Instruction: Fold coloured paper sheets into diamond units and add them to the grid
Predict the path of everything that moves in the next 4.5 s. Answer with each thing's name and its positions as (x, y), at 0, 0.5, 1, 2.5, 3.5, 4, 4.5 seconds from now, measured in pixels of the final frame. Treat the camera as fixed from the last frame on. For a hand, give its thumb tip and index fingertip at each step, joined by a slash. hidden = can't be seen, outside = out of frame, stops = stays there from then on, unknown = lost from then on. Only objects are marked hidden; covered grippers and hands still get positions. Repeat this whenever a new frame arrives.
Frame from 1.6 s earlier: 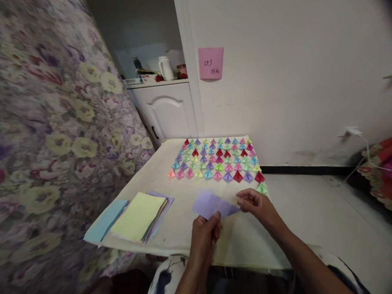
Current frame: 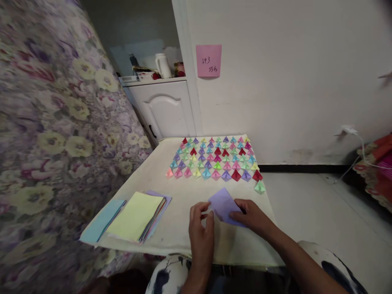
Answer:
purple origami paper: (226, 207) (228, 214) (228, 216) (228, 227) (229, 227) (228, 223) (227, 222)
left hand: (212, 212)/(210, 204) (223, 216)/(223, 209) (225, 216)/(228, 217) (218, 210)/(220, 220) (214, 209)/(217, 221) (221, 216)/(222, 229) (228, 222)/(224, 231)

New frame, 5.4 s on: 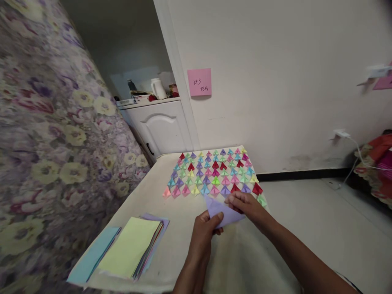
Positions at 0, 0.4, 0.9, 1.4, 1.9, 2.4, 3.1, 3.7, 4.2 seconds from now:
purple origami paper: (221, 212) (214, 212) (212, 211) (212, 212) (214, 212) (214, 214) (214, 214) (216, 209) (215, 207)
left hand: (223, 214)/(223, 221) (215, 212)/(216, 221) (216, 214)/(218, 219) (218, 215)/(221, 215) (221, 217)/(223, 213) (220, 218)/(220, 210) (222, 218)/(221, 207) (224, 217)/(225, 210) (222, 214)/(223, 206)
right hand: (229, 200)/(229, 206) (235, 197)/(231, 207) (230, 210)/(225, 206) (229, 213)/(222, 210) (229, 213)/(222, 208) (232, 213)/(225, 208) (230, 214)/(224, 211) (229, 214)/(223, 213) (232, 213)/(225, 210)

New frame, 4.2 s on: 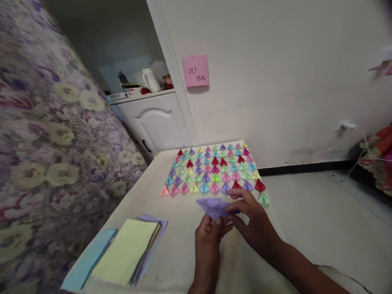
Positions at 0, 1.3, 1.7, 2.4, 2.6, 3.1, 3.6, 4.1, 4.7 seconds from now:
purple origami paper: (215, 208) (224, 224) (223, 227) (220, 243) (221, 251) (223, 248) (223, 243) (219, 236) (217, 232)
left hand: (223, 217)/(223, 207) (223, 226)/(227, 219) (218, 228)/(225, 221) (219, 273)/(225, 238) (211, 269)/(225, 248) (219, 262)/(229, 268) (217, 259)/(227, 258) (219, 254)/(225, 258) (217, 241)/(213, 230)
right hand: (233, 215)/(226, 212) (233, 220)/(229, 224) (232, 223)/(229, 228) (230, 239)/(226, 244) (232, 244)/(226, 251) (234, 252)/(225, 258) (234, 242)/(226, 252) (235, 239)/(230, 245) (224, 235)/(233, 233)

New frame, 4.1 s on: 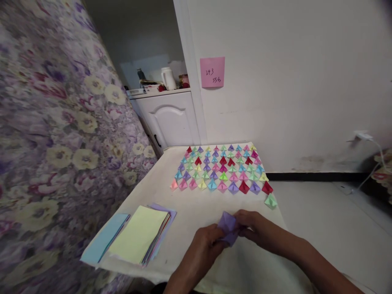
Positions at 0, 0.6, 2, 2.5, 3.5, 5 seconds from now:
purple origami paper: (228, 228) (226, 223) (227, 210) stops
left hand: (227, 243)/(233, 247) (226, 232)/(222, 222) (233, 222)/(232, 229) (227, 213)/(230, 213) (231, 216)/(230, 209) (232, 216)/(232, 209)
right hand: (244, 232)/(238, 237) (233, 227)/(241, 226) (235, 218)/(231, 203) (235, 217)/(231, 205) (240, 211)/(236, 196) (239, 213)/(234, 206)

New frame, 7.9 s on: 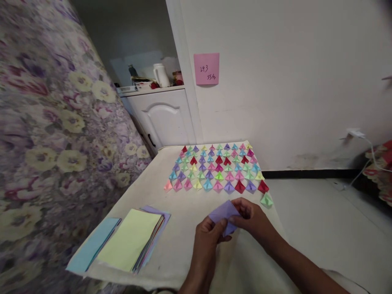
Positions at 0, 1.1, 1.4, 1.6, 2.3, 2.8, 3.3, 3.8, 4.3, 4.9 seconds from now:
purple origami paper: (225, 216) (231, 232) (230, 232) (227, 227) (221, 228) (225, 229) (228, 228) (226, 229) (225, 221) (222, 218)
left hand: (227, 220)/(229, 215) (231, 228)/(223, 214) (227, 226)/(220, 225) (224, 223)/(217, 224) (222, 221)/(216, 222) (223, 219)/(222, 226) (221, 224)/(221, 217) (221, 223)/(219, 218) (229, 224)/(229, 229) (225, 223)/(225, 222)
right hand: (229, 218)/(229, 209) (229, 223)/(224, 219) (228, 222)/(225, 223) (231, 211)/(230, 215) (225, 225)/(225, 226) (226, 223)/(228, 226) (229, 222)/(232, 224) (228, 224)/(231, 225) (230, 221)/(232, 224) (235, 218)/(230, 217)

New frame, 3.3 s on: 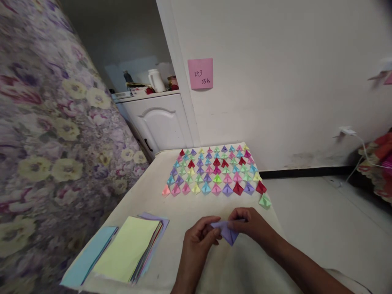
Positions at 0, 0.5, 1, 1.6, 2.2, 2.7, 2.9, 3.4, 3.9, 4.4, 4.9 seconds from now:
purple origami paper: (227, 231) (226, 233) (224, 225) (221, 221) (220, 222) (220, 223) (220, 222) (224, 218) (223, 221) (223, 221) (228, 223)
left hand: (220, 228)/(220, 220) (220, 226)/(218, 222) (228, 228)/(228, 233) (224, 226)/(224, 225) (224, 226)/(224, 226) (223, 227)/(224, 230) (223, 227)/(224, 231) (224, 227)/(226, 218) (223, 223)/(219, 233) (227, 223)/(224, 231) (231, 228)/(231, 239)
right hand: (228, 225)/(231, 227) (227, 227)/(230, 228) (229, 224)/(232, 228) (234, 220)/(228, 220) (234, 222)/(229, 223) (230, 226)/(228, 227) (228, 226)/(225, 230) (229, 226)/(231, 229) (230, 227)/(230, 223) (228, 222)/(229, 222) (229, 217)/(230, 223)

